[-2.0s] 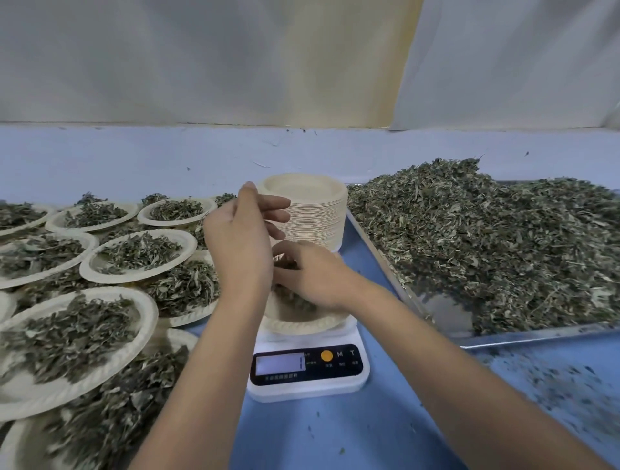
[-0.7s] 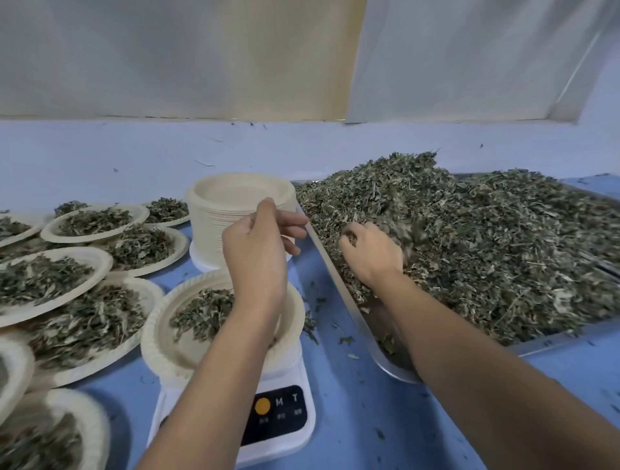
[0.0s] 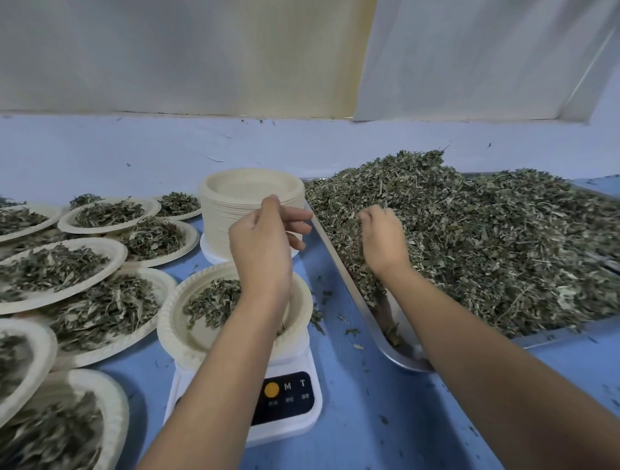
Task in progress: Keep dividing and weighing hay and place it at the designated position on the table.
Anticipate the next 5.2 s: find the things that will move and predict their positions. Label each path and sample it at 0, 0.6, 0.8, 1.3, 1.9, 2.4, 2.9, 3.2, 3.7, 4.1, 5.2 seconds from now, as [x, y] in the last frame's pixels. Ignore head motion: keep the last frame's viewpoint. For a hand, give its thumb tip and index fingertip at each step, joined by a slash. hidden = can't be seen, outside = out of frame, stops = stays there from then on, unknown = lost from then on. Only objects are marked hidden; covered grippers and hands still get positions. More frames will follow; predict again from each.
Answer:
handful of dried hay: [373, 219] [326, 201] [251, 217] [222, 234] [206, 251] [186, 245] [183, 246] [178, 247] [187, 246] [201, 240] [385, 246]
left hand: [273, 198]/[309, 216] [251, 210]/[273, 212] [215, 206]/[255, 202] [198, 214]/[217, 217] [184, 232]/[202, 218] [170, 223]/[180, 221] [166, 225]/[176, 220] [164, 225]/[172, 225] [168, 226]/[177, 217] [183, 218]/[193, 209] unknown
right hand: [368, 211]/[362, 214] [328, 185]/[315, 180] [258, 192]/[240, 186] [209, 220]/[194, 212] [263, 208]/[242, 198] [237, 230]/[224, 235] [229, 212]/[212, 205] [219, 221]/[196, 228] [229, 222]/[208, 226] [224, 210]/[212, 201] unknown

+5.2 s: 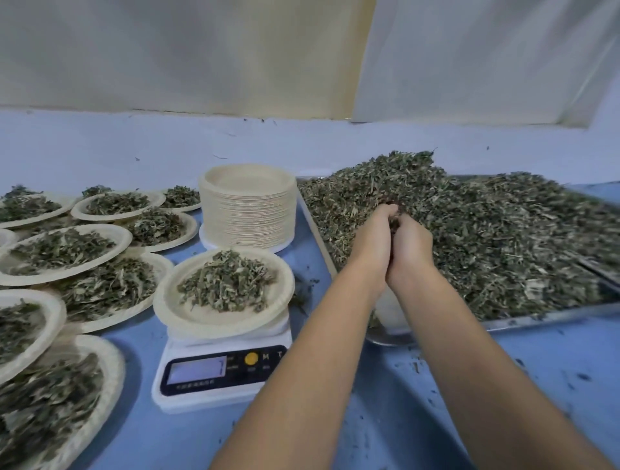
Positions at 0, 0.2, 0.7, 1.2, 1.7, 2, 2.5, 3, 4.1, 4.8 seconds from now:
paper plate with hay: [225, 291] [225, 291] [225, 291] [225, 291] [230, 291] [212, 278] [71, 240] outside outside outside
handful of dried hay: [365, 237] [391, 239] hidden hidden hidden hidden hidden hidden hidden hidden

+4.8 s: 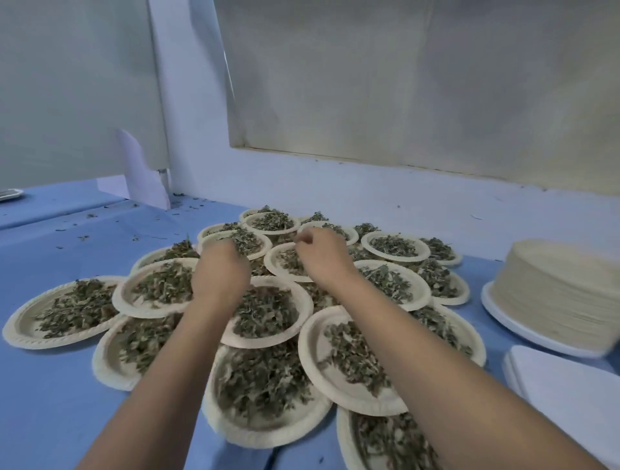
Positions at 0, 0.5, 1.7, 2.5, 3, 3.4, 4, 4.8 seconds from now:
paper plate: [572, 266] [572, 266] [587, 263] [619, 382] [598, 399] [612, 405] stops
left hand: [229, 258]/[240, 256] [493, 256]/[505, 257] [523, 278]/[542, 277] [525, 352]/[574, 366] [506, 347]/[521, 366] [544, 327]/[549, 321] outside outside
right hand: [302, 241]/[290, 249] [554, 266]/[533, 255] [589, 280]/[556, 254] outside outside outside outside outside

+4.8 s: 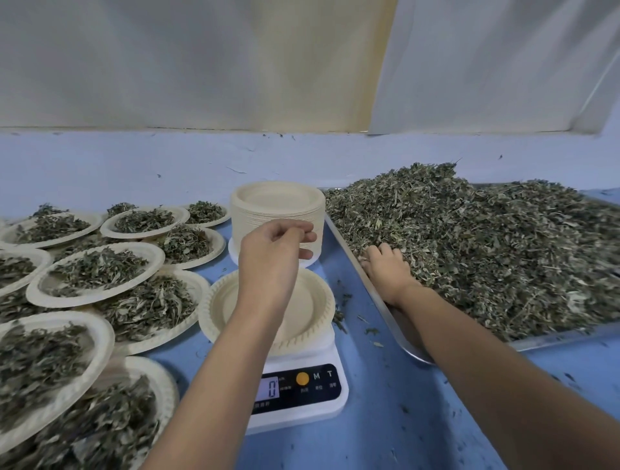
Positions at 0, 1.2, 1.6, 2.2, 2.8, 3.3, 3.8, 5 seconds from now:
bunch of dried hay: [380, 260] [361, 208] [293, 246] [271, 287] [289, 230] [275, 272] [293, 227] [276, 300]
left hand: [294, 232]/[312, 223] [260, 237]/[279, 227] [202, 231]/[224, 218] [196, 234]/[216, 220] [198, 237]/[219, 223] [195, 235]/[215, 222] stops
right hand: [364, 257]/[367, 256] [375, 169]/[366, 174] [291, 212]/[276, 206] [244, 274]/[235, 263] [283, 212]/[267, 207] [259, 238]/[243, 240] [278, 214]/[262, 208] [265, 225]/[249, 217]

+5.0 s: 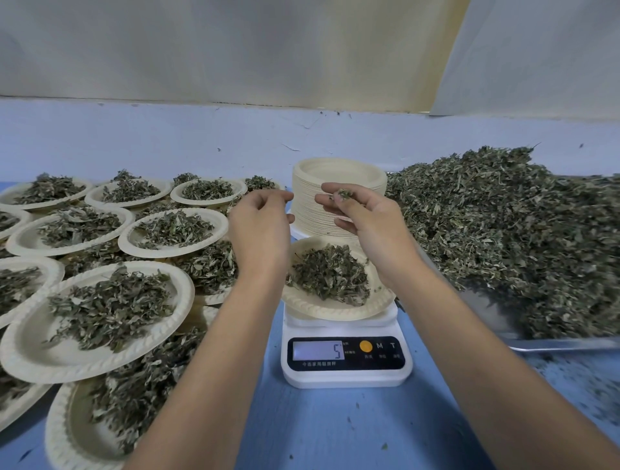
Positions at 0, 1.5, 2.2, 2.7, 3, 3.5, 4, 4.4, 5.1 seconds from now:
pinch of dried hay: hidden [436, 252] [416, 185] [335, 220] [333, 212] [311, 203] [328, 207] [332, 207] [431, 203]
left hand: [272, 200]/[292, 191] [360, 201]/[385, 195] [320, 201]/[343, 192] [328, 187]/[324, 173] [318, 203]/[324, 192] [313, 196]/[317, 187] [325, 197]/[327, 187] [327, 203]/[332, 194] [421, 207]/[428, 195]
right hand: [336, 196]/[322, 187] [450, 258]/[438, 253] [426, 182]/[424, 172] [336, 216]/[331, 200] [336, 217]/[338, 178] [340, 218]/[335, 200] [329, 210]/[329, 195] [327, 218]/[333, 206] [437, 187]/[425, 192]

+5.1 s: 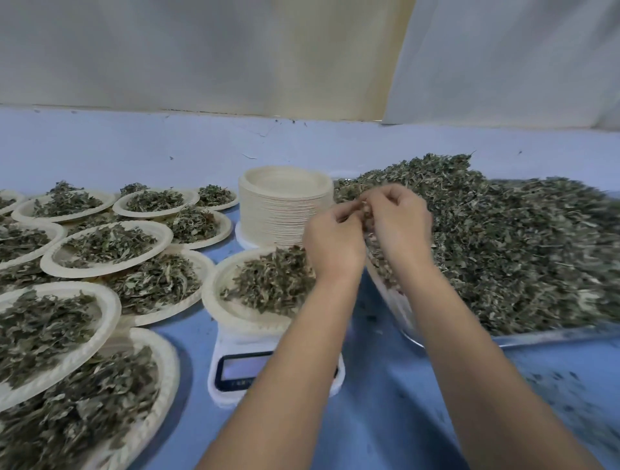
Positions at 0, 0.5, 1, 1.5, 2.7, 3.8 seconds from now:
paper plate: [265, 289] [265, 289] [265, 289] [271, 290] [78, 172] [76, 214]
left hand: [356, 215]/[363, 203] [403, 253]/[426, 245] [270, 216]/[290, 204] [206, 239]/[214, 220] [20, 168]/[17, 154] [4, 197]/[9, 197]
right hand: [370, 196]/[359, 201] [424, 242]/[406, 234] [341, 220]/[326, 216] [323, 243]/[310, 229] [163, 166]/[168, 170] [138, 200]/[142, 206]

